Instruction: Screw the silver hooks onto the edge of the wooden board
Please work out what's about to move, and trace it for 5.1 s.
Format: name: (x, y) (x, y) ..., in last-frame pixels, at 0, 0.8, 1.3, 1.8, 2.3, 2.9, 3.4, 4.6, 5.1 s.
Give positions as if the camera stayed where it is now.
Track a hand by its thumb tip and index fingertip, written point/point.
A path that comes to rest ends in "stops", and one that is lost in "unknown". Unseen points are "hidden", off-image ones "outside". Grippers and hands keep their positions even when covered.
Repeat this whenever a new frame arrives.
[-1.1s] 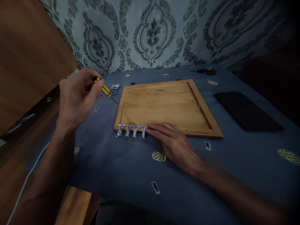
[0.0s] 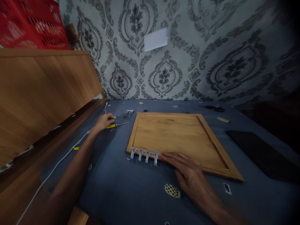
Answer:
silver hook: hidden hidden (131, 114) (172, 159) (168, 163) (167, 160) stops
left hand: (116, 120)/(115, 117) (124, 119)/(123, 114) (132, 121)/(132, 121) (170, 152)/(168, 152) (169, 157)/(169, 159) (162, 168)/(164, 157) (164, 170)/(163, 161) (165, 169)/(163, 161) (164, 168)/(167, 159)
right hand: (177, 166)/(158, 157) (177, 166)/(159, 159) (178, 162)/(162, 152) (183, 170)/(172, 163) (168, 176)/(165, 177) (165, 165)/(167, 174) (166, 164)/(168, 174) (177, 172)/(167, 165) (180, 174)/(167, 163)

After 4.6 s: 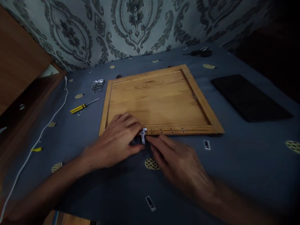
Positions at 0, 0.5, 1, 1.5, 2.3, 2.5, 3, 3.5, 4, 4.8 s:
left hand: (143, 143)/(141, 135) (142, 143)/(145, 132) (143, 144)/(145, 132) (142, 143)/(145, 131) (132, 135)/(134, 124) (131, 138)/(134, 127) (145, 153)/(141, 129) (146, 147)/(141, 132) (145, 145)/(142, 133) (145, 146)/(144, 132)
right hand: (156, 145)/(145, 139) (159, 147)/(145, 138) (161, 145)/(146, 136) (161, 145)/(145, 136) (162, 147)/(144, 138) (162, 146)/(144, 137) (162, 146)/(145, 137) (160, 145)/(145, 137) stops

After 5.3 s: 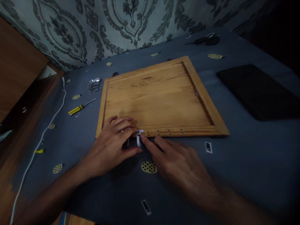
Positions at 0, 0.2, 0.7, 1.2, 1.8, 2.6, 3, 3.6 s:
yellow and black screwdriver: (81, 108) (81, 108) (81, 108) (81, 108) (69, 111) (60, 120) stops
left hand: (140, 148)/(139, 133) (140, 148)/(140, 133) (140, 149)/(137, 128) (92, 115)/(94, 112) (77, 109)/(75, 107) (81, 113)/(81, 108) (91, 98)/(90, 92) (92, 96)/(89, 92)

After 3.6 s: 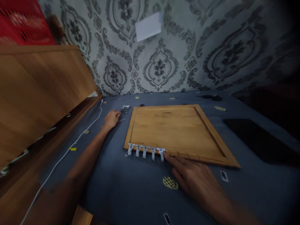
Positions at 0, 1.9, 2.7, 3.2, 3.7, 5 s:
left hand: (121, 115)/(119, 112) (124, 117)/(122, 116) (157, 141)/(159, 142) (155, 146)/(161, 150) stops

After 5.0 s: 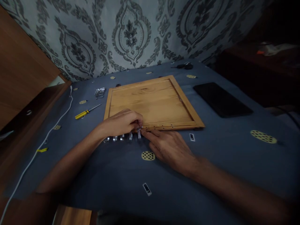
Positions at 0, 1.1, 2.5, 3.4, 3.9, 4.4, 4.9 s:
yellow and black screwdriver: (87, 112) (87, 112) (83, 99) (136, 111) (137, 113) (137, 113) (144, 113)
left hand: (134, 125)/(139, 129) (129, 115)/(132, 117) (79, 96)/(72, 87) (138, 107)/(137, 99) (140, 109)/(139, 100) (138, 109)/(144, 100) (145, 116)/(155, 103)

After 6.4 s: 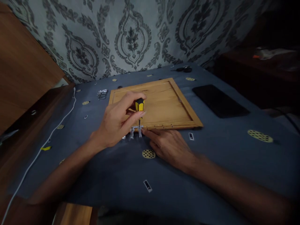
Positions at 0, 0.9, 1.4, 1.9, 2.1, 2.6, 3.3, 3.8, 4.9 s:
left hand: (143, 113)/(148, 100) (139, 106)/(145, 94) (136, 105)/(137, 90) (136, 100)/(139, 93) (139, 100)/(141, 94) (136, 98)/(138, 95) (138, 99)/(139, 96) (136, 98)/(139, 95) (136, 101)/(139, 94)

